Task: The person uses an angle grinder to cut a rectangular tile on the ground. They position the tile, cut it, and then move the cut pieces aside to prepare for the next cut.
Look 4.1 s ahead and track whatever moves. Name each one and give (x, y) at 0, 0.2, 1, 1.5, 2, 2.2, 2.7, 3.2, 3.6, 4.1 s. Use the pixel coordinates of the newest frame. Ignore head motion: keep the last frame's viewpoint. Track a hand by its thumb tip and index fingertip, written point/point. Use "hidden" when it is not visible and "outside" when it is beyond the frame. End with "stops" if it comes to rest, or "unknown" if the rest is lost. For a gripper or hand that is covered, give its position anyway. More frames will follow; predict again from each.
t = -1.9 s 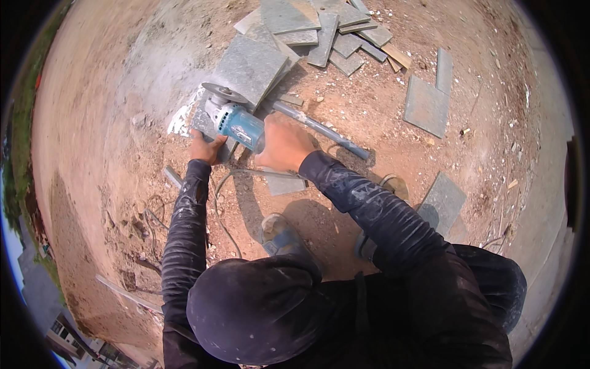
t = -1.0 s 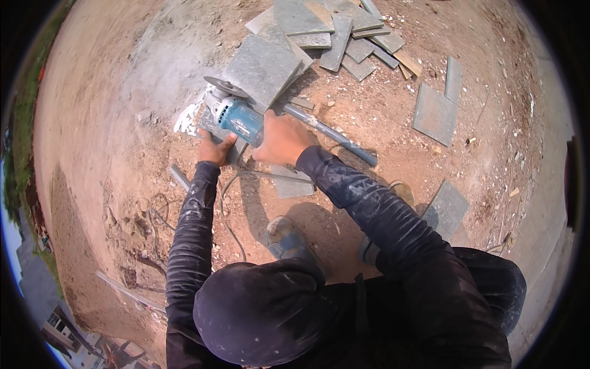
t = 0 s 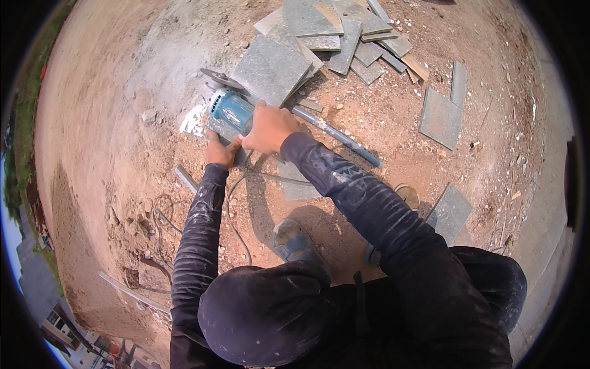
teal angle grinder: (234, 110) (230, 108) (224, 103) (228, 105) (231, 109) (235, 109) (240, 112) (234, 109) (230, 106) (238, 113)
right hand: (247, 141)/(265, 115) (243, 142)/(261, 112) (239, 134)/(255, 107) (237, 140)/(260, 107) (242, 140)/(264, 113) (245, 141)/(267, 116) (250, 145)/(270, 119) (246, 143)/(264, 114) (240, 139)/(261, 112) (248, 146)/(267, 118)

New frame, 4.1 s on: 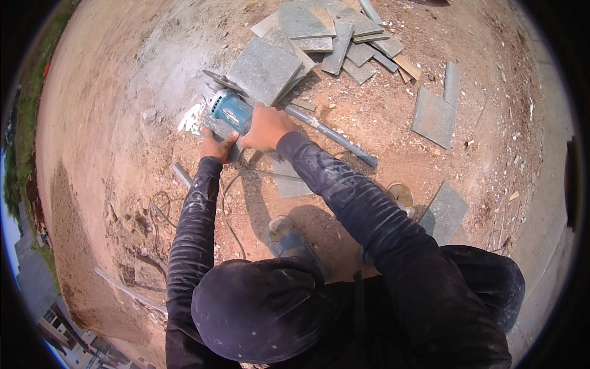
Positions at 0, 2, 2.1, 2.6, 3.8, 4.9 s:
teal angle grinder: (234, 111) (242, 116) (243, 118) (251, 123) (260, 132) (268, 135)
right hand: (242, 143)/(262, 117) (259, 150)/(273, 123) (261, 151)/(276, 125) (269, 156)/(283, 132) (280, 168)/(294, 141) (290, 166)/(298, 137)

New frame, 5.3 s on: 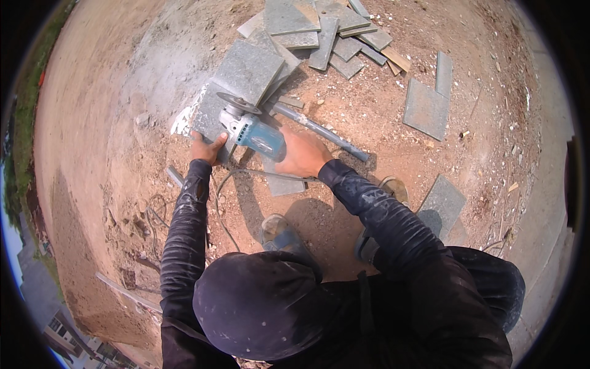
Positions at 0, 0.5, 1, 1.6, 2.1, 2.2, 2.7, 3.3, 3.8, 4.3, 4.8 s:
teal angle grinder: (255, 134) (250, 131) (242, 128) (232, 122) (227, 117) (224, 116) (216, 110) (207, 105) stops
right hand: (280, 164)/(288, 138) (271, 163)/(283, 135) (264, 158)/(276, 134) (255, 152)/(267, 128) (246, 148)/(260, 124) (243, 148)/(258, 123) (230, 140)/(249, 115) (225, 137)/(239, 111) (219, 130)/(235, 108) stops

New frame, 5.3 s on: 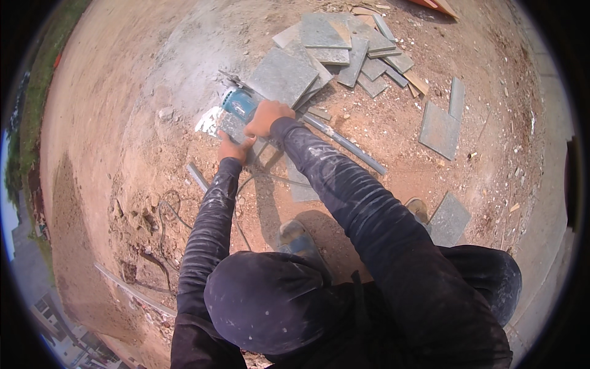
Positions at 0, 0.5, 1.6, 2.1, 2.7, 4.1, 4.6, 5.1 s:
teal angle grinder: (241, 104) (243, 106) (246, 108) (247, 110) (250, 110) (254, 117) (261, 118) (259, 119)
right hand: (252, 132)/(265, 116) (253, 134)/(268, 118) (256, 142)/(271, 121) (256, 143)/(274, 123) (258, 142)/(277, 123) (268, 147)/(284, 130) (273, 150)/(289, 133) (273, 151)/(290, 134)

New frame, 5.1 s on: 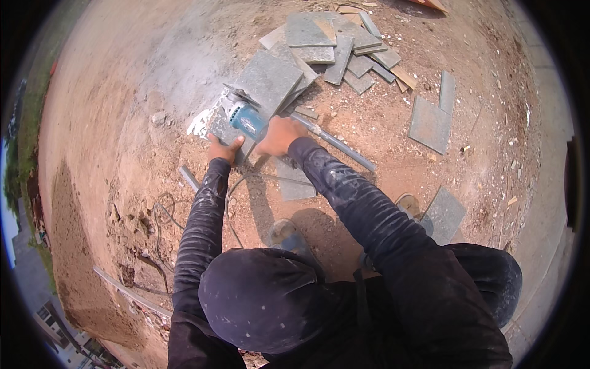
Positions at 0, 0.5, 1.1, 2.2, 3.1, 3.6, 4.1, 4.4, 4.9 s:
teal angle grinder: (248, 120) (253, 122) (253, 125) (261, 125) (259, 129) (264, 130) (263, 131) (272, 134) (276, 136)
right hand: (262, 150)/(279, 133) (266, 153)/(283, 137) (271, 156)/(286, 139) (275, 156)/(291, 140) (276, 161)/(293, 140) (280, 162)/(296, 142) (280, 163)/(295, 141) (289, 166)/(303, 144) (291, 166)/(302, 148)

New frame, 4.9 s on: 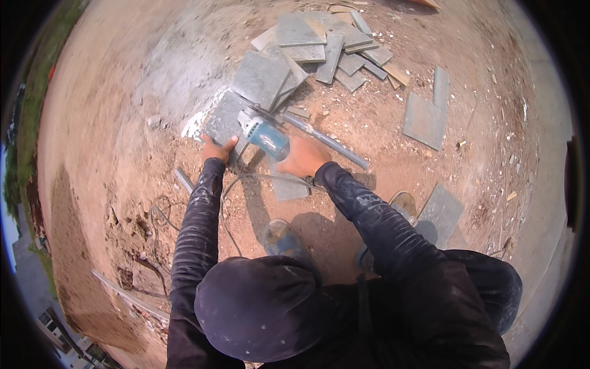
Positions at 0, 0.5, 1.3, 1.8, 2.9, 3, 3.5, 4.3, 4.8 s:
teal angle grinder: (265, 137) (260, 134) (260, 135) (296, 95) (373, 79) (373, 80) (368, 78) (374, 81) (349, 72)
square gray stone tile piece: (260, 80) (260, 80) (260, 80) (260, 80) (266, 77) (265, 77) (266, 79) (270, 79) (210, 106)
left hand: (236, 138)/(199, 136) (235, 138)/(201, 138) (236, 138)/(200, 136) (228, 99)/(204, 92) (258, 77)/(235, 68) (254, 75)/(236, 69) (266, 71)/(251, 55) (273, 59)/(260, 52) (185, 117)/(193, 111)
right hand: (281, 166)/(292, 148) (274, 163)/(288, 143) (277, 164)/(289, 145) (304, 136)/(315, 119) (368, 118)/(376, 109) (369, 118)/(377, 110) (366, 117)/(372, 108) (370, 120)/(375, 111) (349, 113)/(356, 101)

